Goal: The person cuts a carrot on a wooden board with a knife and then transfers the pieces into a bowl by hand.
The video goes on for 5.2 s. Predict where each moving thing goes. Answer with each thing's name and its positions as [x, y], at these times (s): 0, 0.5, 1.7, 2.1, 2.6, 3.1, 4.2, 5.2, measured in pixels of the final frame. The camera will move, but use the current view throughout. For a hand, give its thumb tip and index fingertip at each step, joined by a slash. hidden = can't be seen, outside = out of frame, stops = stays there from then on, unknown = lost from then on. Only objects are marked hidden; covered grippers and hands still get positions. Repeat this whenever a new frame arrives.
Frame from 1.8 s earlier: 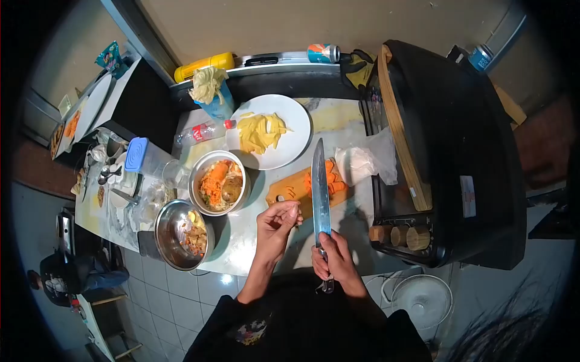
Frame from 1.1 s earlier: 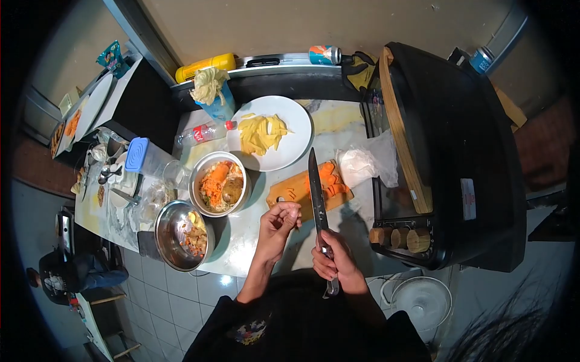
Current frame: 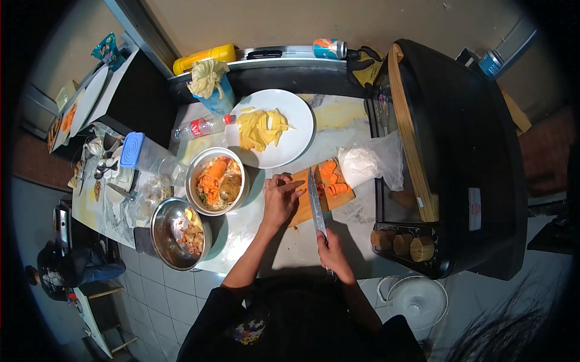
large steel kitchen knife: [320, 222] [312, 219] [310, 211] [311, 212] [311, 212] [312, 210] [310, 215] [315, 221]
left hand: [301, 192]/[301, 184] [294, 200]/[295, 193] [297, 204]/[299, 195] [297, 197]/[299, 190] [300, 198]/[300, 190] [297, 198]/[298, 190] [294, 203]/[295, 194] [296, 210]/[297, 200]
right hand: [318, 234]/[317, 237] [312, 233]/[313, 234] [311, 225]/[314, 223] [311, 225]/[315, 224] [311, 226]/[315, 222] [311, 226]/[315, 222] [312, 230]/[315, 229] [316, 237]/[319, 231]

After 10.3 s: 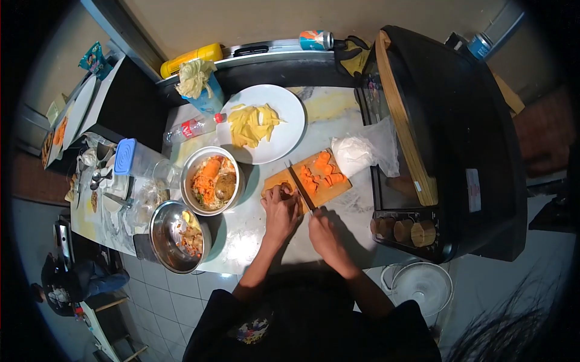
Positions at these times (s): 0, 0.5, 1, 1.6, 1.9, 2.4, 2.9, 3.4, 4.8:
large steel kitchen knife: [312, 207] [309, 203] [313, 209] [313, 209] [318, 222] [312, 206] stops
small vegetable piece: hidden hidden hidden hidden hidden [284, 187] [298, 202] [298, 203] hidden
left hand: [297, 203]/[299, 196] [297, 202]/[298, 196] [295, 204]/[296, 192] [295, 202]/[296, 192] [291, 200]/[293, 190] [280, 197]/[279, 187] [295, 208]/[293, 204] [296, 207]/[296, 202] [274, 183]/[272, 173]
right hand: [314, 219]/[317, 216] [309, 215]/[312, 212] [317, 226]/[321, 220] [313, 223]/[319, 223] [316, 236]/[322, 237] [312, 222]/[316, 222] [315, 225]/[319, 224] [313, 225]/[318, 222] [312, 219]/[318, 219]

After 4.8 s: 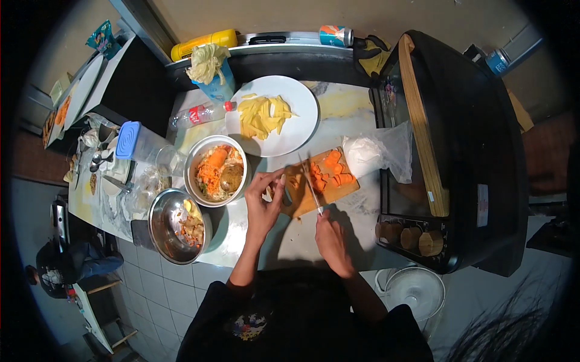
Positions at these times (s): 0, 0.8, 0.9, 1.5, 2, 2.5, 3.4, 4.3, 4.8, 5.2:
large steel kitchen knife: [319, 205] [316, 208] [315, 207] [315, 205] [316, 210] [301, 205] [329, 209] [320, 217] [320, 220] [321, 215]
small vegetable piece: hidden hidden hidden [307, 200] [302, 195] [284, 191] hidden hidden hidden hidden
left hand: [284, 179]/[283, 168] [288, 189]/[288, 181] [294, 193]/[297, 186] [307, 199]/[311, 192] [301, 197]/[306, 190] [282, 196]/[286, 187] [260, 192]/[261, 180] [294, 190]/[294, 181] [295, 193]/[295, 184] [300, 191]/[298, 181]
right hand: [318, 217]/[324, 218] [317, 221]/[324, 223] [316, 222]/[321, 222] [314, 221]/[316, 222] [315, 221]/[308, 217] [301, 216]/[300, 225] [329, 223]/[331, 222] [319, 236]/[322, 231] [319, 239]/[322, 234] [321, 235]/[324, 229]

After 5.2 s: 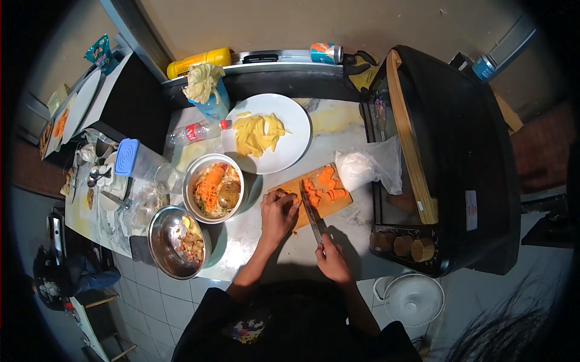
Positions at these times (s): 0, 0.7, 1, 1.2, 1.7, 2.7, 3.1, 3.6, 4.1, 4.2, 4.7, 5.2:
large steel kitchen knife: [316, 228] [308, 224] stops
right hand: [317, 248]/[320, 242] [306, 241]/[310, 236] [303, 240]/[307, 235] [303, 241]/[307, 234] [300, 241]/[307, 233] [302, 241]/[308, 232] [301, 241]/[309, 227] [300, 239]/[307, 232] [303, 236]/[309, 234] stops

